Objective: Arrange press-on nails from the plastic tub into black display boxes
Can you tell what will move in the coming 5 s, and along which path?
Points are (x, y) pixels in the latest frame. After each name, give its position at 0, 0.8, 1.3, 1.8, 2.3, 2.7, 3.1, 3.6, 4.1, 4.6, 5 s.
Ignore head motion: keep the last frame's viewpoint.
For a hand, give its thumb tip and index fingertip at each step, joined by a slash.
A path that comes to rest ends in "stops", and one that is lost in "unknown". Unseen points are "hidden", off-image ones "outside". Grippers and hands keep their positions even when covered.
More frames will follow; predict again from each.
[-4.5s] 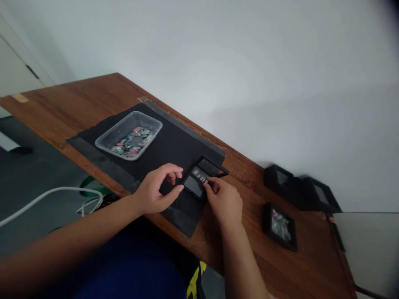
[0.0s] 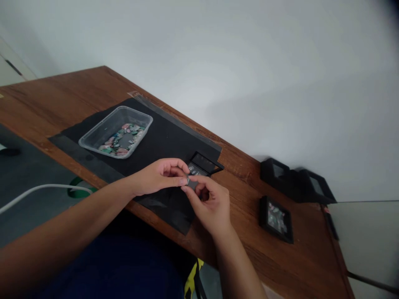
left hand: (189, 182)/(188, 175) (186, 183)/(187, 176) (185, 178)/(190, 172) (185, 184)/(189, 172) (184, 178)/(187, 172) (183, 179)/(186, 170) (181, 173)/(185, 166) (182, 170)/(186, 167) (184, 171)/(187, 170) (183, 171)/(186, 170) (185, 181)/(187, 174)
right hand: (186, 186)/(187, 179) (186, 185)/(185, 179) (188, 184)/(184, 177) (189, 183)/(185, 175) (189, 183)/(186, 178) (189, 185)/(185, 180) (191, 182)/(188, 178) stops

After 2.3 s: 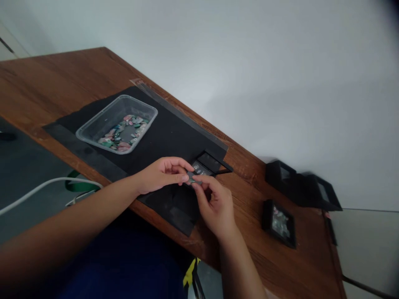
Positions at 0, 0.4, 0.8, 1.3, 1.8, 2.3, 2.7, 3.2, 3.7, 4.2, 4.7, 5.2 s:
dark green press-on nail: (191, 179) (190, 181) (192, 178) (193, 179) (193, 177) (193, 177) (192, 179) (192, 180) (192, 182) (193, 183) (208, 174) (193, 177)
left hand: (190, 180)/(193, 172) (189, 181)/(192, 170) (188, 174)/(191, 166) (189, 171)/(192, 167) (191, 172)/(193, 170) (190, 172)/(192, 170) (191, 182)/(193, 174) (190, 184)/(193, 175) (190, 185)/(193, 176) (191, 185)/(192, 176) (183, 174)/(186, 172) (186, 183)/(190, 182)
right hand: (195, 185)/(191, 179) (194, 186)/(191, 181) (197, 183)/(194, 179) (197, 183)/(194, 178) (198, 183)/(195, 179) (199, 183)/(196, 178) (197, 184)/(193, 179) (195, 185)/(194, 175) (193, 187)/(189, 177) (193, 187)/(189, 177) (205, 178)/(206, 167) (194, 179)/(193, 169)

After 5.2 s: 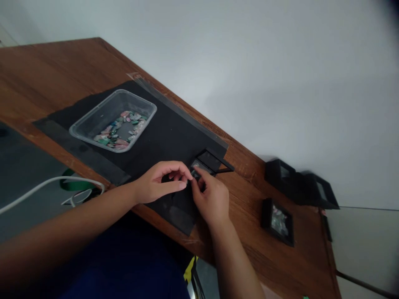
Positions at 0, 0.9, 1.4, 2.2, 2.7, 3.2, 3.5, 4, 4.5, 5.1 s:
left hand: (187, 182)/(191, 181) (186, 177)/(191, 170) (188, 173)/(190, 172) (188, 171)/(183, 176) (185, 166)/(188, 156) (183, 163)/(184, 163) (183, 165)/(183, 164) (184, 165)/(185, 163) (186, 163)/(185, 164) (192, 170)/(193, 170)
right hand: (194, 178)/(193, 168) (196, 180)/(195, 172) (194, 182)/(192, 174) (191, 183)/(190, 172) (190, 184)/(188, 174) (194, 182)/(196, 171) (195, 182)/(199, 170) (196, 181)/(198, 173) (196, 182)/(198, 176) (194, 183)/(194, 175)

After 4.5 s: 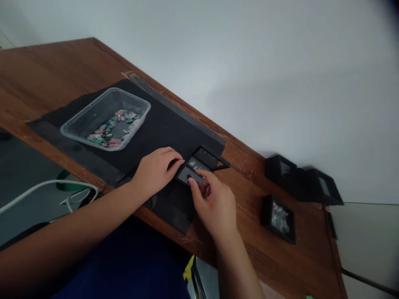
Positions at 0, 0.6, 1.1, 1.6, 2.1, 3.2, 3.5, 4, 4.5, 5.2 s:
left hand: (182, 161)/(182, 162) (188, 168)/(189, 167) (187, 174)/(193, 168) (190, 171)/(195, 169) (188, 173)/(195, 171) (188, 168)/(188, 168) (185, 168)/(187, 166) (183, 169)/(188, 168) (187, 170)/(184, 171) (163, 150)/(149, 120)

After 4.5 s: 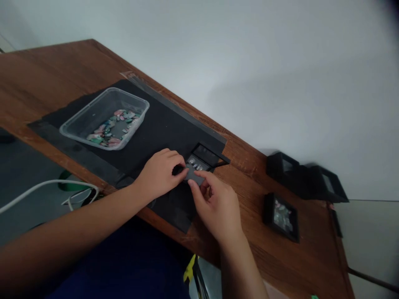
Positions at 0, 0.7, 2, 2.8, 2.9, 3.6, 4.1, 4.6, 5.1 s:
pale green press-on nail: hidden hidden hidden (158, 141) (180, 158) (199, 175) (195, 173) (200, 174) (192, 172)
left hand: (187, 169)/(184, 169) (162, 148)/(147, 117) (137, 131)/(120, 128) (158, 143)/(151, 137) (176, 160)/(173, 157) (195, 174)/(198, 177) (194, 173)/(196, 168) (189, 172)/(191, 160) (183, 168)/(185, 161)
right hand: (192, 182)/(193, 175) (199, 179)/(199, 172) (251, 202)/(209, 173) (227, 178)/(216, 173) (218, 177)/(213, 175) (197, 180)/(199, 174) (197, 181)/(196, 177) (204, 178)/(203, 173) (197, 179)/(195, 171)

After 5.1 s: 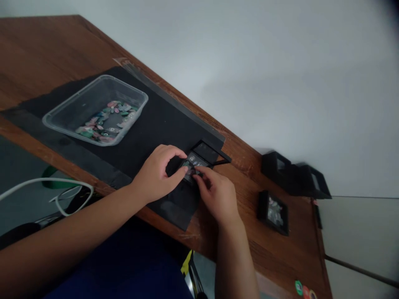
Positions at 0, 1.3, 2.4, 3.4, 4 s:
left hand: (183, 166)/(186, 159) (183, 169)/(187, 165) (170, 158)/(173, 150) (185, 170)/(190, 162) (185, 169)/(186, 167)
right hand: (196, 177)/(194, 169) (191, 178)/(191, 173) (194, 176)/(194, 172) (204, 176)/(205, 173) (202, 177)/(202, 176)

